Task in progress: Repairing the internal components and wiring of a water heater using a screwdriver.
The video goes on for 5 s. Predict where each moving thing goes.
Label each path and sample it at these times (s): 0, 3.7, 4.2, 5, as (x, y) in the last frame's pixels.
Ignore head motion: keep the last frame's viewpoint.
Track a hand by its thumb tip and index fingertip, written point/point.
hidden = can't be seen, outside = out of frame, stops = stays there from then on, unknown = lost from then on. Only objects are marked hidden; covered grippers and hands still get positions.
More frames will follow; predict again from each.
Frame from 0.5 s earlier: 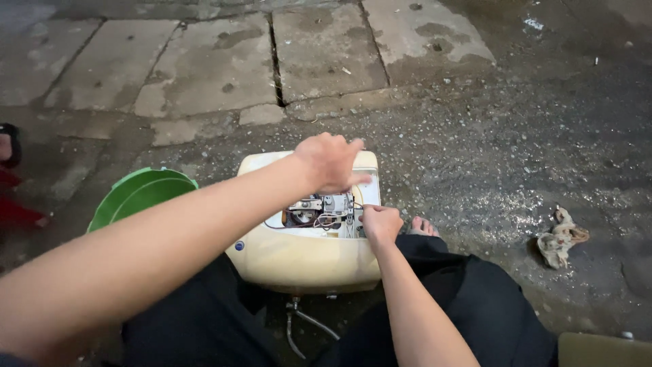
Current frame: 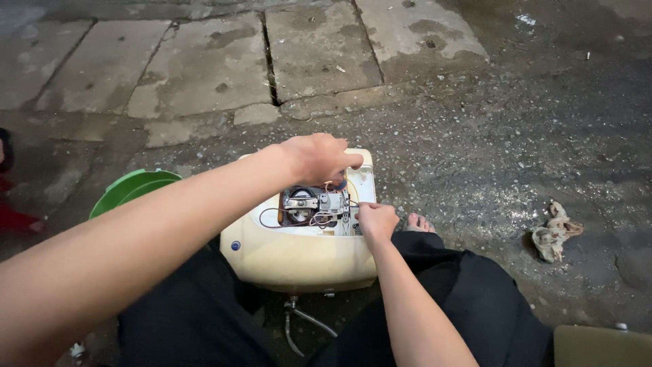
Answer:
screwdriver with blue and orange handle: (340, 185) outside outside (274, 281)
right hand: (363, 207)/(358, 210) outside outside (385, 211)/(385, 208)

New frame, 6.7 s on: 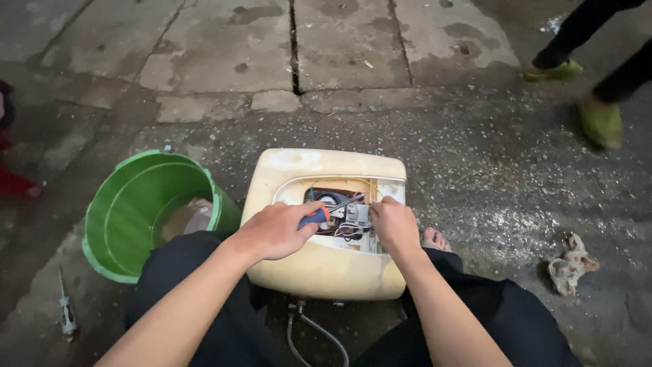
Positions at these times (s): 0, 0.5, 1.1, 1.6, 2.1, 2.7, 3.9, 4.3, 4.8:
left hand: (313, 222)/(321, 205) (311, 220)/(320, 202) (309, 221)/(319, 203) (308, 222)/(318, 204) (309, 223)/(318, 204) (309, 224)/(319, 205) (343, 207)/(344, 204) (395, 170)/(396, 163) (396, 163)/(412, 154)

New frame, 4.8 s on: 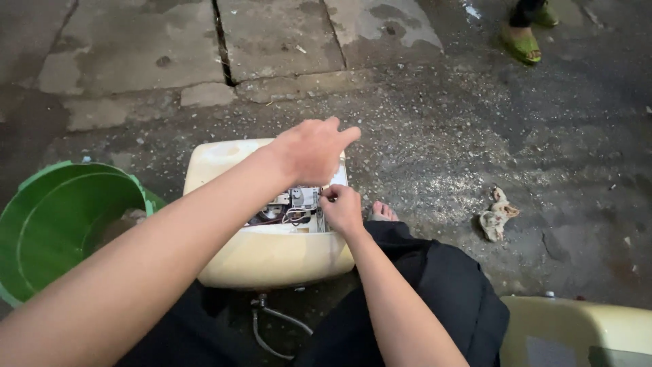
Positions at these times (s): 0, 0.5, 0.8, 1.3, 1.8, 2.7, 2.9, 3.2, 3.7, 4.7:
left hand: (330, 147)/(344, 137) (335, 141)/(322, 128) (326, 153)/(334, 134) (332, 156)/(336, 147) (328, 135)/(322, 129) (343, 156)/(342, 147) (339, 155)/(337, 141) (328, 147)/(335, 132) (345, 151)/(341, 137) (337, 156)/(324, 145)
right hand: (322, 200)/(320, 197) (322, 200)/(319, 197) (331, 200)/(328, 198) (331, 200)/(325, 200) (331, 198)/(325, 198) (333, 198)/(327, 198) (332, 199)/(326, 199) (330, 199)/(325, 198) (323, 182)/(316, 170) (314, 175)/(326, 156)

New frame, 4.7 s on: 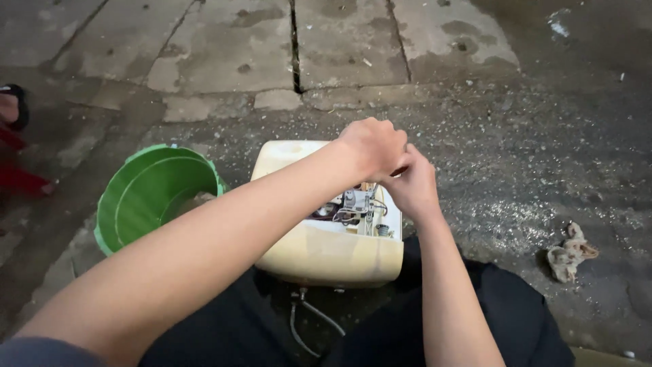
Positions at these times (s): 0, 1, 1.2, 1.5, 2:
left hand: (399, 160)/(385, 148) (394, 154)/(389, 148) (400, 160)/(390, 150) (391, 154)/(389, 148) (386, 166)/(387, 154)
right hand: (373, 177)/(386, 159) (371, 176)/(380, 166) (371, 180)/(373, 165) (374, 174)/(375, 161) (372, 180)/(375, 172)

